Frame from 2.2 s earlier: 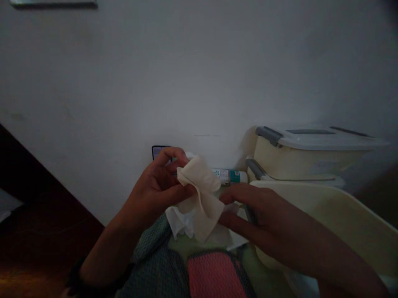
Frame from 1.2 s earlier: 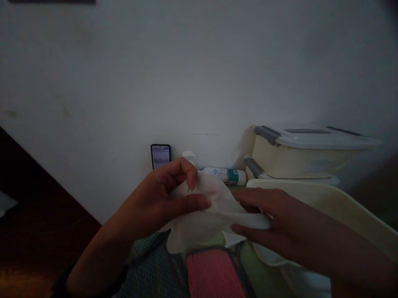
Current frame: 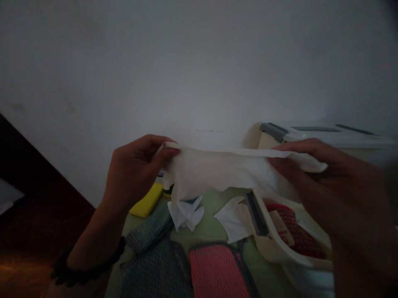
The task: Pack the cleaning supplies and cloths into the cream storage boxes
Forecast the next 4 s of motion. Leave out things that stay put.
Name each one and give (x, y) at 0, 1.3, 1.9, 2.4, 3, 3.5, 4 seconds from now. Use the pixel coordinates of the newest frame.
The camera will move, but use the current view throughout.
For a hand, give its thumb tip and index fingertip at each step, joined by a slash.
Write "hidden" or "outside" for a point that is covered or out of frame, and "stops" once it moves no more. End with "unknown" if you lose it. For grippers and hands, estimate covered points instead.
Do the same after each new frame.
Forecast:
white latex glove: (227, 170) (214, 242) (217, 221) (221, 217) (219, 194) (212, 192) (202, 198)
left hand: (179, 150)/(176, 147) (218, 220)/(210, 208) (206, 201)/(218, 184) (199, 192)/(205, 192) (204, 176)/(195, 159) (199, 161)/(195, 155) (190, 151)/(192, 148)
right hand: (273, 158)/(272, 154) (224, 202)/(227, 202) (235, 200)/(239, 203) (239, 193)/(247, 209) (245, 180)/(249, 175) (245, 169)/(260, 135) (225, 186)/(222, 189)

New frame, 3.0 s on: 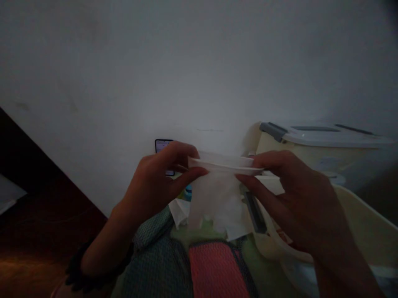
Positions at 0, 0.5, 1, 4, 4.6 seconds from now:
white latex glove: (218, 190) (211, 189) (201, 195) (216, 193) (220, 182)
left hand: (203, 173)/(194, 157) (199, 159)/(194, 153) (190, 148)/(192, 146) (202, 177)/(199, 181) (196, 160)/(190, 156)
right hand: (244, 177)/(247, 172) (243, 166)/(258, 133) (223, 183)/(221, 186) (251, 183)/(238, 180) (252, 168)/(242, 165)

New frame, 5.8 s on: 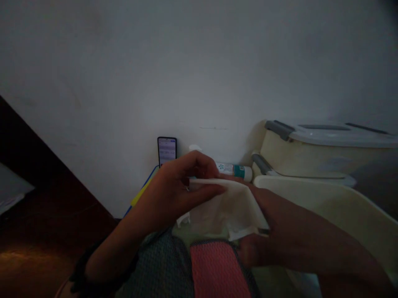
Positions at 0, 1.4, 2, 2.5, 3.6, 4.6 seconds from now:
white latex glove: (225, 209) (329, 226) (234, 227) stops
cream storage box: (333, 217) (366, 230) (318, 225) (220, 231) (234, 225) (228, 226)
white box lid with grey handle: (319, 278) (319, 278) (319, 278) (319, 278) (319, 278) (320, 257)
left hand: (226, 187)/(217, 180) (266, 220)/(257, 212) (232, 210)/(235, 192) unknown

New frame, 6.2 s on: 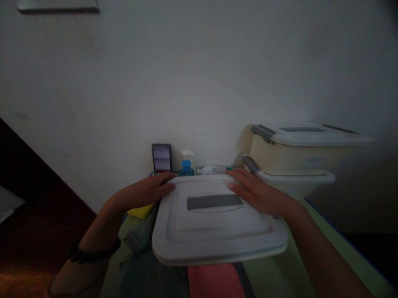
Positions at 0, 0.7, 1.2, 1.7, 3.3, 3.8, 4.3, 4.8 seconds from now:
cream storage box: (218, 260) (223, 259) (223, 257) (224, 266) (222, 260) (221, 261) (216, 264) (215, 265)
left hand: (177, 186)/(181, 182) (180, 187)/(176, 189) (181, 184)/(173, 185) (156, 204)/(169, 183) (174, 192)/(173, 191) stops
right hand: (230, 187)/(224, 174) (228, 183)/(227, 183) (237, 186)/(234, 184) (233, 186)/(231, 187) unknown

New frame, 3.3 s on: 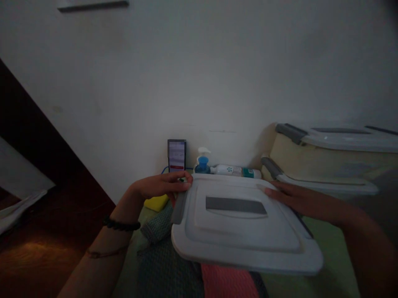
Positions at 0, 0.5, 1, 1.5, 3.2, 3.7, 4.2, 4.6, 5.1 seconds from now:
white latex glove: hidden hidden hidden hidden hidden hidden (300, 230) (245, 207) (251, 211)
cream storage box: (239, 262) (241, 263) (237, 264) (236, 266) (289, 279) outside outside (379, 292) (375, 297)
white box lid with grey handle: (241, 220) (239, 219) (232, 218) (230, 218) (271, 218) (359, 239) (355, 237) (353, 236) (336, 242)
left hand: (192, 188)/(190, 187) (192, 191)/(189, 187) (190, 189)/(186, 188) (191, 190)/(187, 187) (207, 193)/(213, 172) (305, 235)/(275, 197) (284, 230)/(281, 211) (230, 202)/(237, 202) (280, 155)/(267, 154)

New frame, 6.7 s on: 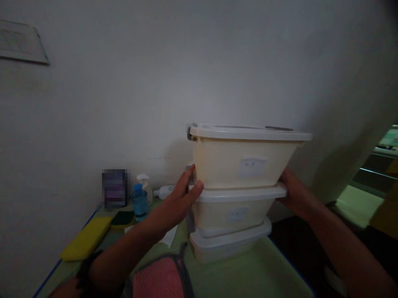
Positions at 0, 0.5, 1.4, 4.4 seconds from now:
cream storage box: (230, 248) (235, 233) (224, 197) hidden
white box lid with grey handle: (230, 234) (236, 223) (224, 188) hidden
cream lidded storage box with label: (245, 157) (247, 153) (231, 139) (159, 209)
cream lidded storage box with label: (236, 209) (240, 198) (227, 171) (215, 163)
left hand: (201, 182)/(191, 167) (229, 237)/(199, 190) (218, 191)/(202, 168) (99, 177)/(112, 178)

